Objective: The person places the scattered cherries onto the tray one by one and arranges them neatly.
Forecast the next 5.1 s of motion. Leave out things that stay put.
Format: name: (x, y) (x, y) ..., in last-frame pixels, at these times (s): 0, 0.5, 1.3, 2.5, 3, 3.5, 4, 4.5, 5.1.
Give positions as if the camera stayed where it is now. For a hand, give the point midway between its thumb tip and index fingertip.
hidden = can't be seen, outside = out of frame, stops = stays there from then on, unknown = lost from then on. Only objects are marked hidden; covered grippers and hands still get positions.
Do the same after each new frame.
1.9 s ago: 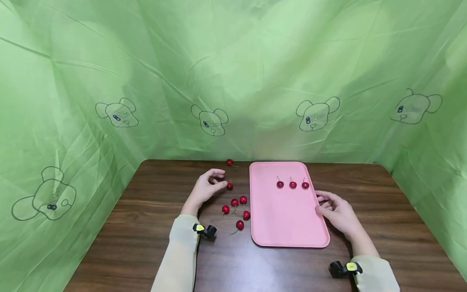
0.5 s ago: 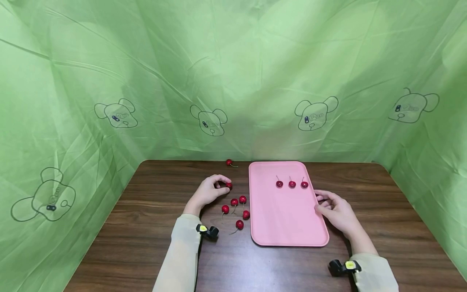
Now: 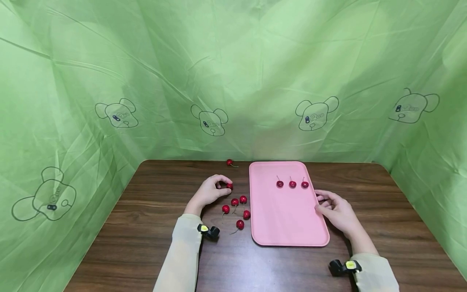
red cherry: (230, 187) (229, 184) (228, 180) (255, 173) (264, 179) (265, 182) stops
left hand: (230, 188) (228, 187) (228, 183) (255, 175) (264, 182) stops

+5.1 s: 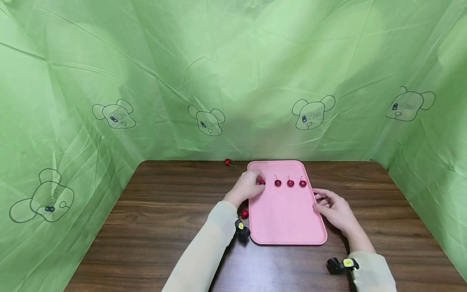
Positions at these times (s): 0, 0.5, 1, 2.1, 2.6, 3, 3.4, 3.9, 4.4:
left hand: (263, 184) (261, 175) (233, 170) (224, 206) (215, 207) (214, 201) (213, 204) (217, 208) (218, 208)

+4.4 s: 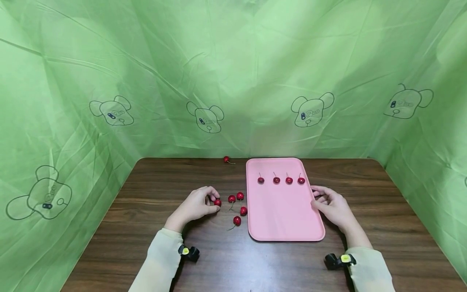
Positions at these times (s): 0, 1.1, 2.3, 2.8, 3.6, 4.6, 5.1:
red cherry: (217, 202) (217, 198) (271, 175) (294, 182) (303, 190) (304, 195) (305, 195)
left hand: (217, 205) (216, 202) (272, 178) (296, 184) (305, 193) stops

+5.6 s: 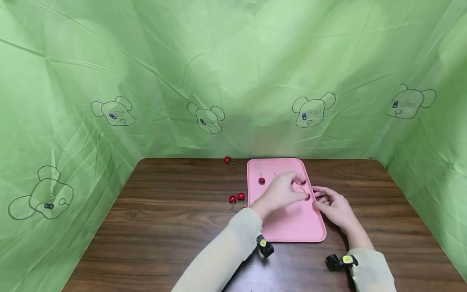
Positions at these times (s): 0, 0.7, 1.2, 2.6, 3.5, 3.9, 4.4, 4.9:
left hand: (306, 188) (261, 175) (243, 192) (230, 198) (234, 200) (234, 201) (233, 200) (231, 198)

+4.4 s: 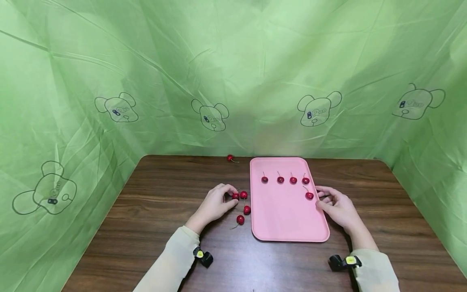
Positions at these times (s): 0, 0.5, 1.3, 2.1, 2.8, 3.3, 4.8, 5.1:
red cherry: (236, 196) (234, 193) (235, 181) (276, 176) (295, 189) (295, 195) stops
left hand: (236, 199) (234, 196) (237, 184) (277, 179) (297, 192) (296, 197) (296, 195) (294, 190)

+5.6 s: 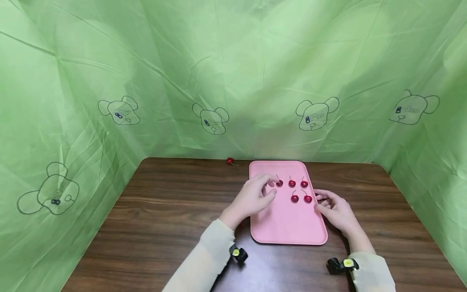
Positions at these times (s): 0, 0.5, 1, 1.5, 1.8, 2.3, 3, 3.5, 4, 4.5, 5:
red cherry: (243, 197) (243, 197) (243, 197) (243, 197) (242, 200) (238, 201) (238, 202) (236, 200) (235, 195) (243, 193) (256, 186)
left hand: (276, 187) (242, 188) (241, 193) (243, 199) (243, 201) (238, 204) (239, 204) (236, 203) (236, 199) (245, 197) (257, 189)

